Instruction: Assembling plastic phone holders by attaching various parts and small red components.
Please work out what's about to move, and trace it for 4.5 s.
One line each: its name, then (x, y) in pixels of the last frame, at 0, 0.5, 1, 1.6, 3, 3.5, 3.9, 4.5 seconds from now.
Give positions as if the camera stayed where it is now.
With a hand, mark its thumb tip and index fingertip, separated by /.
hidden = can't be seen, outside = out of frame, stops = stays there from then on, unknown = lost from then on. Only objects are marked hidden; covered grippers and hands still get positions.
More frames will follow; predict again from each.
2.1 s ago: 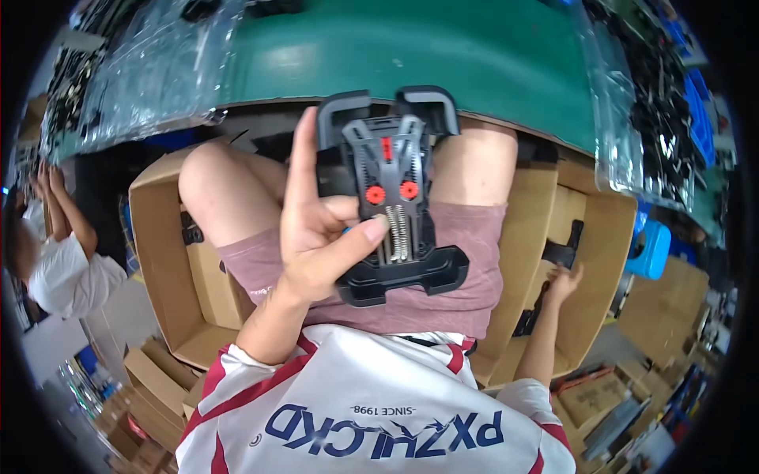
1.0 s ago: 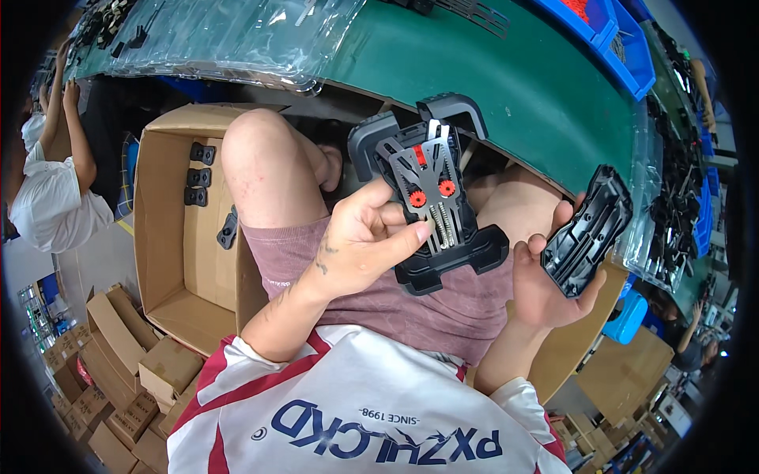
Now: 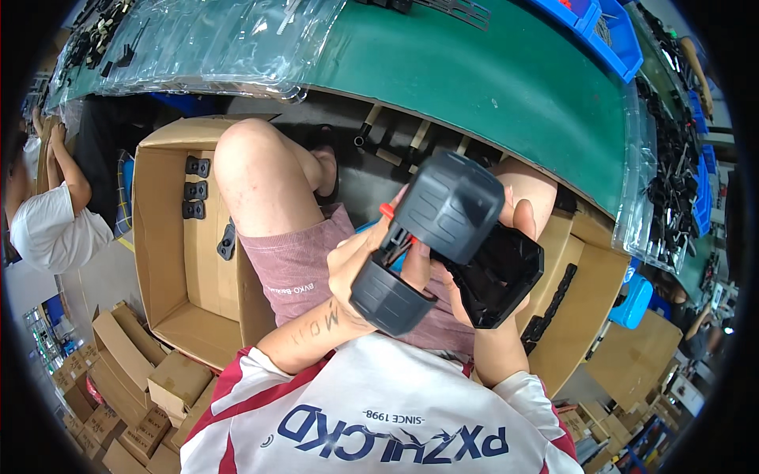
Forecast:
black phone holder with red gears and springs: (421, 243) (435, 268) (436, 265) (400, 230) (395, 222) (295, 172) (349, 197) (677, 61)
black plastic cover plate: (496, 273) (458, 295) (446, 281) (401, 228) (389, 231) hidden hidden hidden
left hand: (410, 254)/(403, 204) (426, 272)/(428, 213) (429, 268)/(411, 201) (393, 237)/(394, 194) (434, 247)/(420, 133) (342, 183)/(266, 87) (350, 210)/(331, 53) outside/(304, 421)
right hand: (426, 264)/(517, 196) (435, 258)/(470, 199) (429, 256)/(438, 205) (425, 253)/(431, 245) (417, 213)/(432, 136) (348, 297)/(406, 178) (416, 274)/(409, 218) (692, 107)/(681, 103)

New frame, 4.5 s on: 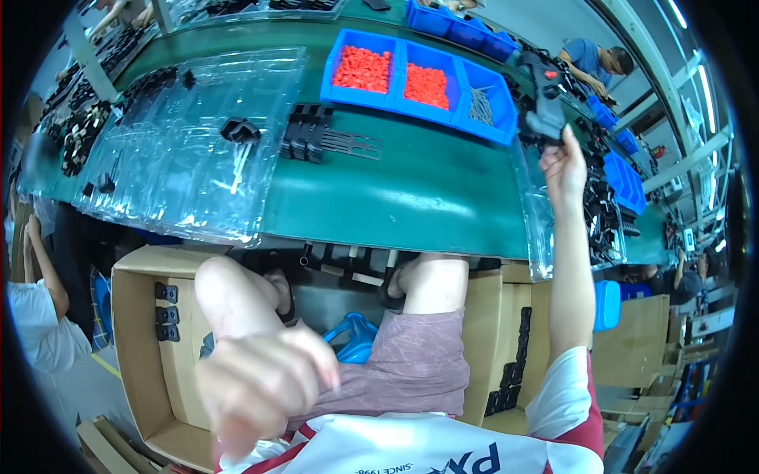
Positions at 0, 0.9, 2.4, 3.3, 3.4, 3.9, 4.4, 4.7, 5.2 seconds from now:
black phone holder with red gears and springs: (546, 101) (520, 99) hidden hidden hidden hidden hidden hidden hidden
black holder base plate: hidden hidden (194, 335) (194, 335) (194, 335) (194, 335) (200, 324) (142, 337) (289, 340)
small red button: hidden hidden hidden hidden hidden hidden hidden (362, 252) (315, 324)
left hand: (273, 429)/(302, 416) outside outside (200, 274)/(221, 286) (183, 278)/(209, 284) (192, 310)/(197, 309) (216, 326)/(215, 320) (180, 337)/(186, 315) (312, 350)/(297, 311)
right hand: (567, 132)/(556, 136) (436, 85)/(426, 90) (377, 56)/(377, 47) (422, 138)/(421, 130) (421, 139)/(420, 131) (435, 133)/(436, 124) (434, 161)/(430, 152) (366, 258)/(365, 241) (316, 328)/(312, 308)

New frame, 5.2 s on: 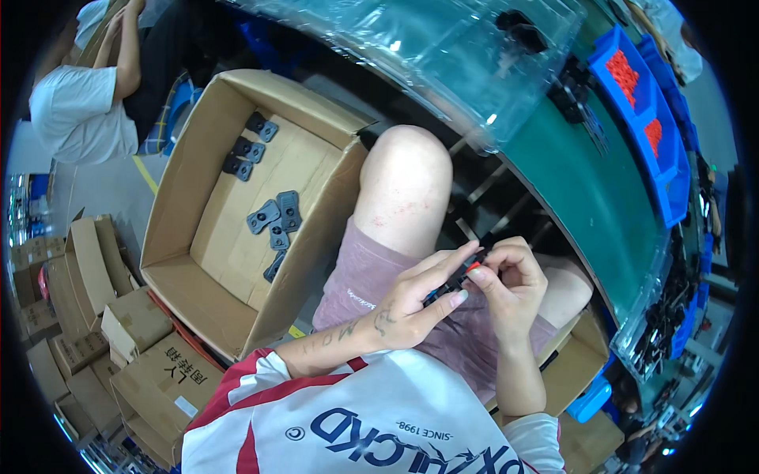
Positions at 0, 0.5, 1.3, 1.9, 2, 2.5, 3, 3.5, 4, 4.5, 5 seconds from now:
black holder base plate: (454, 278) (545, 300) (538, 298) (554, 301) (554, 301) (547, 297) (541, 293) (609, 267) (621, 55) (608, 275) (530, 307)
small red button: (473, 269) (501, 279) (511, 258) (526, 270) (523, 266) (525, 266) (526, 265) (525, 222) outside (575, 236) (536, 294)
black corner clamp with toothed metal arm: hidden hidden hidden (553, 269) (549, 269) (549, 272) (548, 270) (551, 232) outside (600, 247) (556, 308)
black corner clamp with toothed metal arm: hidden hidden hidden hidden hidden hidden hidden (559, 55) (533, 48) (566, 277) (573, 262)
left hand: (458, 297)/(469, 246) (487, 309)/(504, 273) (499, 286)/(508, 254) (499, 266)/(517, 255) (495, 260)/(516, 256) unknown
right hand: (470, 274)/(483, 252) (554, 295)/(565, 281) (691, 254)/(693, 250) (590, 268)/(582, 238) (579, 268)/(568, 245) (574, 271)/(565, 250) (565, 275)/(567, 244) (573, 279)/(575, 236) (555, 290)/(557, 256) (579, 286)/(587, 253) (619, 264)/(612, 240)

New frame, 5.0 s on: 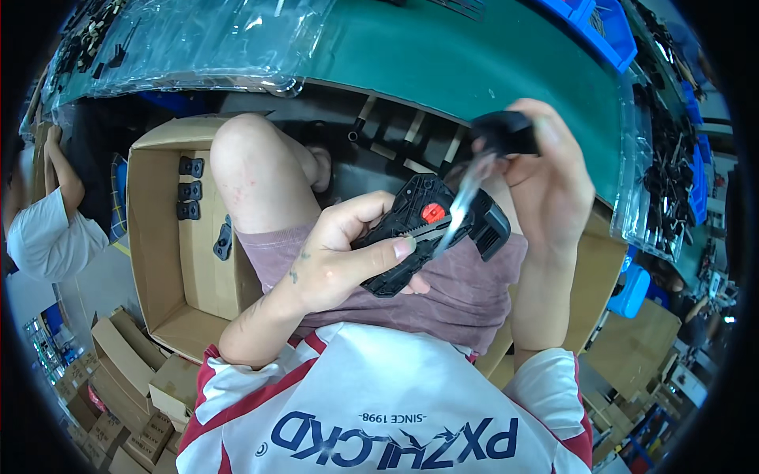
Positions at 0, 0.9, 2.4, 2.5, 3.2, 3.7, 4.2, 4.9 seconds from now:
black holder base plate: (409, 235) (411, 243) (341, 185) (340, 181) (378, 156) (385, 158) (383, 158) (394, 178)
small red button: (433, 213) (437, 220) (340, 148) (339, 145) (367, 108) (383, 114) (380, 116) (388, 148)
black corner clamp with toothed metal arm: (472, 222) (474, 229) (368, 122) (366, 117) (398, 78) (415, 81) (418, 85) (407, 131)
black corner clamp with toothed metal arm: (489, 154) (432, 183) (318, 127) (319, 124) (338, 81) (344, 88) (341, 94) (354, 129)
wide black clamp with slotted metal plate: hidden hidden outside (432, 3) (388, 208) (390, 213) (394, 216) (592, 191)
left hand: (410, 245)/(418, 228) (406, 252)/(418, 239) (332, 159)/(319, 199) (332, 162)/(321, 200) (360, 120)/(374, 143) (345, 176)/(375, 145) (328, 174)/(367, 145) (380, 165)/(368, 174)
right hand: (543, 128)/(517, 101) (454, 177)/(450, 155) (433, 2)/outside (459, 25)/(466, 11) (418, 258)/(423, 250) (421, 259)/(426, 250) (420, 258)/(420, 255) (577, 236)/(589, 209)

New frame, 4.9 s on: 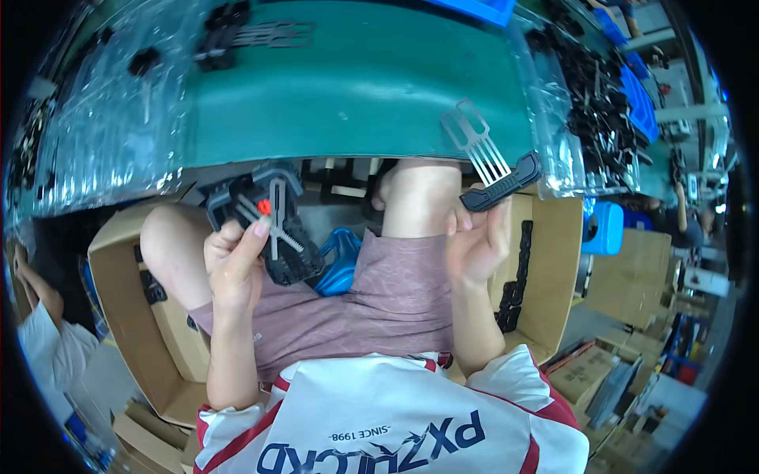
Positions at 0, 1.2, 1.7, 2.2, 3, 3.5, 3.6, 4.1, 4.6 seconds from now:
black holder base plate: (279, 231) (290, 234) (296, 238) (292, 236) (295, 240) (297, 241) (292, 241) (273, 223) (262, 217)
small red button: (264, 206) (280, 210) (285, 215) (281, 212) (285, 217) (288, 217) (282, 215) (260, 195) (246, 180)
black corner clamp with toothed metal arm: (276, 184) (287, 193) (294, 203) (292, 198) (298, 202) (304, 199) (298, 197) (277, 168) (257, 139)
black corner clamp with toothed metal arm: (230, 201) (254, 203) (259, 207) (255, 208) (258, 213) (260, 211) (253, 210) (231, 189) (209, 165)
wide black clamp with slotted metal plate: (492, 166) (481, 193) (481, 192) (510, 233) (480, 196) (471, 144) (423, 103) (386, 140) (294, 254)
left hand: (263, 224)/(254, 236) (278, 224)/(263, 242) (275, 227)/(283, 219) (278, 227)/(261, 245) (281, 234)/(268, 246) (281, 234)/(272, 249) (279, 237)/(272, 251) (257, 219)/(264, 230) (238, 205)/(256, 202)
right hand: (491, 217)/(498, 184) (493, 188)/(483, 187) (497, 182)/(486, 183) (514, 233)/(535, 235) (489, 207)/(485, 186) (471, 175)/(468, 144) (448, 143)/(445, 107) (416, 191)/(412, 168) (338, 287)/(327, 278)

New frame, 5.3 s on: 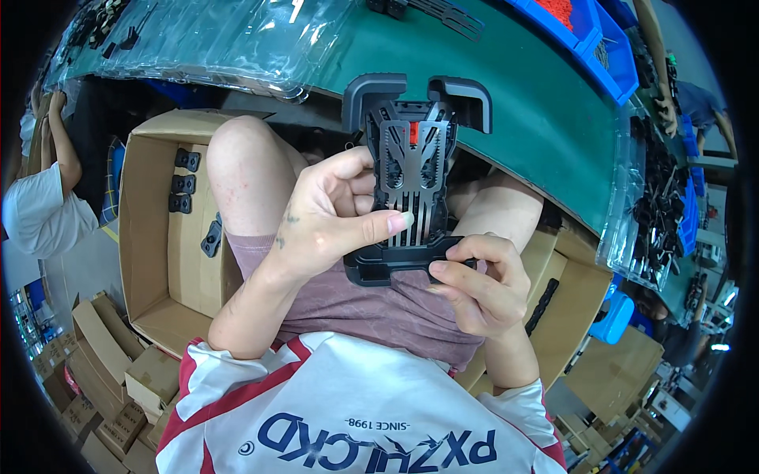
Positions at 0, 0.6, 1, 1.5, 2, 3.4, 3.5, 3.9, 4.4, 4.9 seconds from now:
black holder base plate: (410, 175) (407, 183) (407, 187) (409, 194) (443, 223) (442, 224) (441, 224) (427, 202) (388, 183) (358, 179)
small red button: (415, 133) (410, 142) (411, 149) (412, 156) (454, 187) (452, 189) (451, 189) (434, 161) (392, 144) (362, 142)
black corner clamp with toothed metal arm: (452, 104) (449, 115) (450, 122) (453, 129) (499, 166) (499, 166) (498, 165) (476, 133) (439, 114) (410, 108)
black corner clamp with toothed metal arm: (375, 101) (370, 112) (376, 116) (371, 121) (424, 147) (424, 147) (423, 147) (404, 117) (351, 110) (322, 115)
wide black clamp with slotted metal plate: (408, 228) (404, 233) (402, 238) (404, 246) (431, 275) (429, 279) (428, 279) (416, 258) (383, 241) (352, 235)
left hand: (405, 220)/(410, 163) (400, 216)/(403, 170) (399, 225)/(403, 178) (398, 239)/(406, 188) (423, 267)/(388, 125) (408, 264)/(368, 131) (409, 263)/(369, 130) (401, 244)/(352, 106) (366, 228)/(314, 95) (331, 228)/(274, 106)

